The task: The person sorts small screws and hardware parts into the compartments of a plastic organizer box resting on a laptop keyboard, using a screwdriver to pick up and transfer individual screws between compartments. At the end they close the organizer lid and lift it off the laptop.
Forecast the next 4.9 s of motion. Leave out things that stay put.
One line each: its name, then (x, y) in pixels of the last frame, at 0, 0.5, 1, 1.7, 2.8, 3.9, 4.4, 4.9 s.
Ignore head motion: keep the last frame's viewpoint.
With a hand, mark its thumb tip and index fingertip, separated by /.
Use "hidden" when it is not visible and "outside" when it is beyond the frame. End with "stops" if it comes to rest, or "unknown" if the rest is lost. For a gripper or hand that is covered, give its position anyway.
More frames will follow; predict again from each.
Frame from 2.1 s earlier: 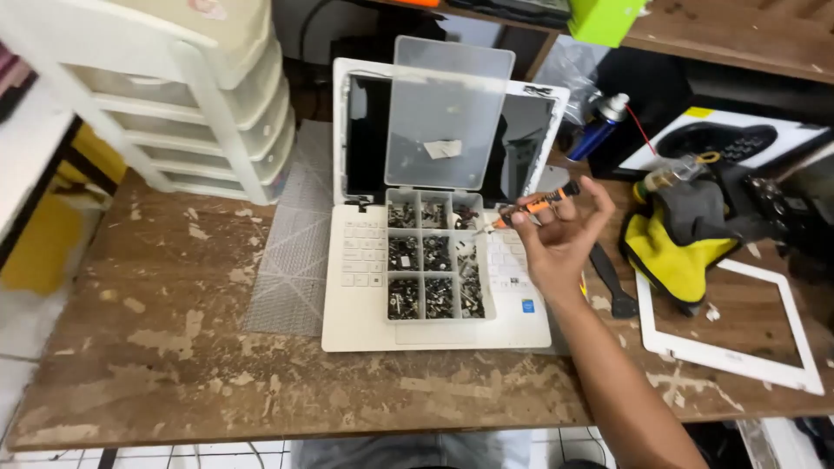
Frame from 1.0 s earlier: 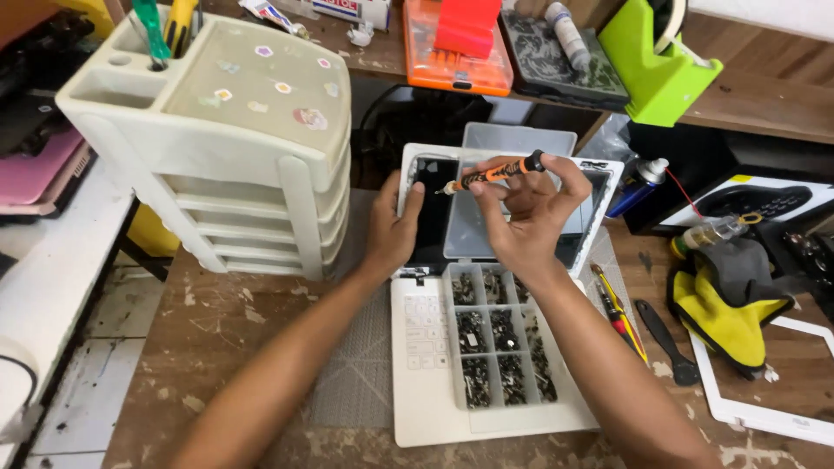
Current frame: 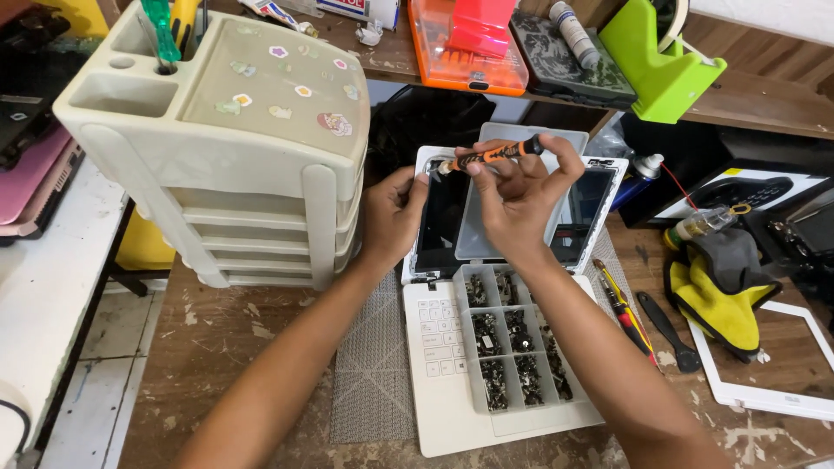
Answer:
orange and black precision screwdriver: (493, 155) (489, 158) (471, 185) (460, 191) (474, 192) (449, 198) (450, 191) (452, 191)
right hand: (472, 163)/(539, 137) (471, 167)/(532, 143) (457, 187)/(492, 172) (444, 194)/(477, 185) (461, 191)/(499, 179) (435, 197)/(459, 215) (433, 195)/(461, 212) (433, 200)/(466, 209)

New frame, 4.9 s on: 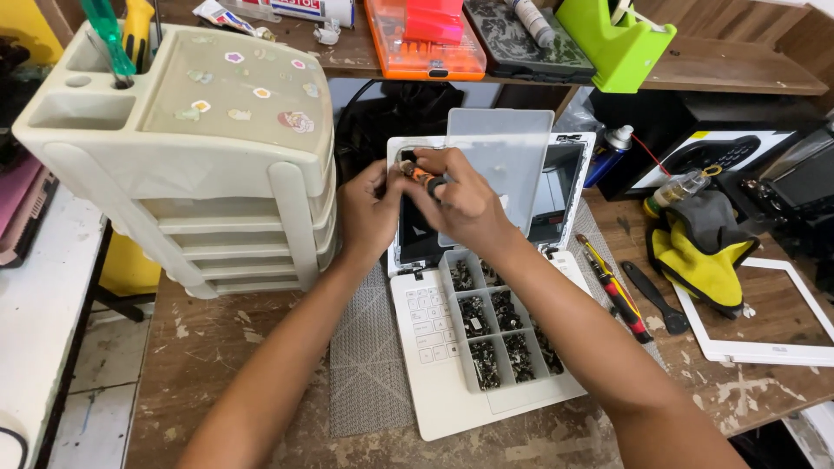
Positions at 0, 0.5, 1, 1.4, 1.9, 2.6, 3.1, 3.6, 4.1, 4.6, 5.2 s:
orange and black precision screwdriver: (421, 176) (420, 183) (423, 190) (424, 186) (423, 184) (416, 190) (411, 191) (410, 189) (550, 182) (614, 229) (602, 263)
left hand: (392, 169)/(407, 164) (394, 168)/(407, 162) (395, 170)/(408, 163) (393, 170)/(405, 162) (392, 171)/(403, 162) (389, 174)/(402, 162) (392, 172)/(404, 162) (388, 171)/(400, 160) (391, 194)/(387, 181) (405, 162)/(409, 177) (459, 224)/(441, 205)
right hand: (405, 187)/(435, 192) (401, 188)/(430, 205) (408, 190)/(426, 199) (406, 194)/(421, 201) (405, 185)/(429, 196) (399, 183)/(416, 201) (405, 192)/(413, 203) (403, 191)/(412, 200) (523, 203)/(595, 166) (591, 245)/(657, 199) (583, 287)/(639, 239)

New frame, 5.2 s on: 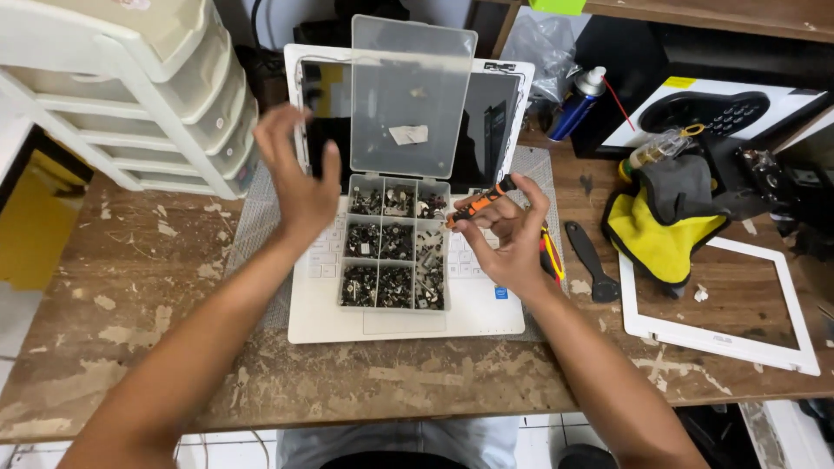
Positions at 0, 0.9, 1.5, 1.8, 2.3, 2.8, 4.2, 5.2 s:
orange and black precision screwdriver: (480, 202) (452, 229) (449, 236) (453, 233) (473, 226) (480, 227) (468, 209) (463, 209)
left hand: (332, 141)/(314, 118) (379, 219)/(384, 234) (377, 215)/(383, 234) (379, 217)/(384, 235) (409, 293)/(418, 286) (412, 287)/(418, 271) (409, 276)/(422, 252) (415, 264)/(420, 255)
right hand: (462, 227)/(515, 179) (439, 254)/(472, 193) (439, 256)/(461, 205) (445, 249)/(471, 200) (464, 243)/(506, 192) (470, 242)/(515, 193) (460, 223)/(502, 164) (463, 214)/(494, 170)

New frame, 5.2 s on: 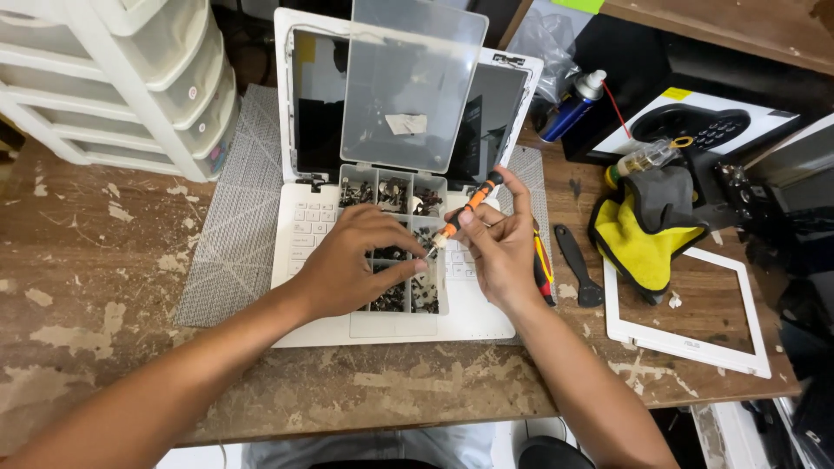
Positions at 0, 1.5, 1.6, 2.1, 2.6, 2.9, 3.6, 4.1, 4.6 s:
orange and black precision screwdriver: (467, 208) (478, 211) (480, 210) (486, 212) (497, 212) (502, 211) (465, 246) (456, 251) (464, 247)
left hand: (419, 267)/(425, 257) (405, 249)/(406, 252) (402, 246)/(400, 251) (407, 264)/(405, 263) (411, 312)/(421, 307) stops
right hand: (468, 214)/(500, 170) (464, 224)/(524, 172) (462, 226)/(525, 173) (468, 224)/(530, 172) (484, 217)/(544, 169) (486, 215)/(548, 169) (450, 257)/(480, 211) (448, 262)/(468, 221) (451, 256)/(480, 215)

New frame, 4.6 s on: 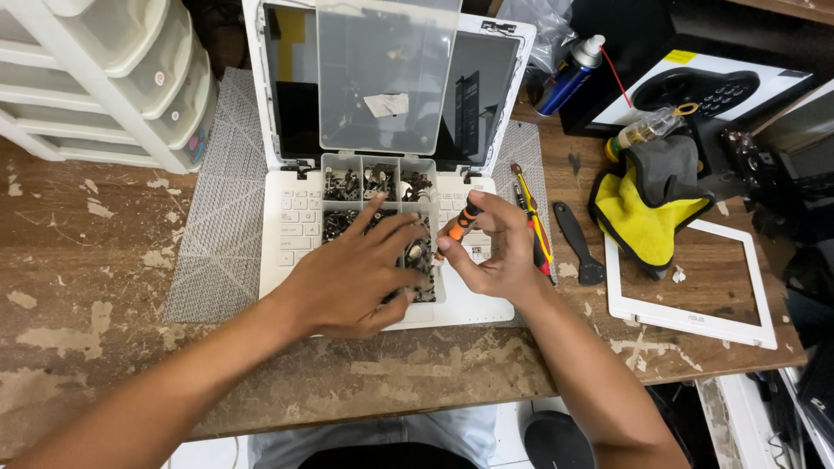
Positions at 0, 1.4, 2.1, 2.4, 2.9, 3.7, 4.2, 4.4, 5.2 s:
orange and black precision screwdriver: (457, 228) (462, 225) (442, 239) (438, 241) (477, 203) (478, 196) (479, 192) (479, 194) (478, 207)
left hand: (407, 301)/(417, 288) (406, 304)/(410, 298) (402, 287)/(408, 282) (397, 285)/(412, 266) (411, 285)/(423, 244) (420, 270)/(427, 245) (418, 255)/(422, 248) (417, 252)/(419, 250) (414, 248)/(418, 248)
right hand: (444, 238)/(473, 194) (447, 235)/(481, 188) (423, 251)/(448, 209) (424, 254)/(446, 213) (464, 212)/(514, 156) (475, 197)/(524, 147) (474, 198)/(525, 147) (474, 200)/(527, 149) (467, 222)/(527, 175)

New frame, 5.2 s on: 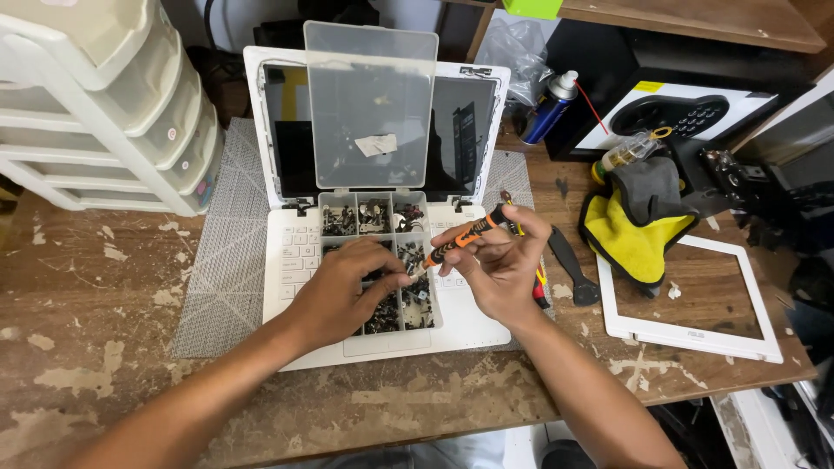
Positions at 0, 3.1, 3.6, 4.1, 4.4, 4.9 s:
orange and black precision screwdriver: (463, 238) (402, 240) (405, 235) (369, 228) (328, 181) (280, 188)
left hand: (405, 279)/(409, 280) (393, 279)/(393, 272) (394, 271)/(390, 267) (359, 251)/(364, 246) (297, 201)/(307, 205) (222, 159)/(232, 121)
right hand: (453, 252)/(505, 207) outside outside (343, 239)/(351, 221) (339, 196)/(368, 132) (283, 193)/(281, 183)

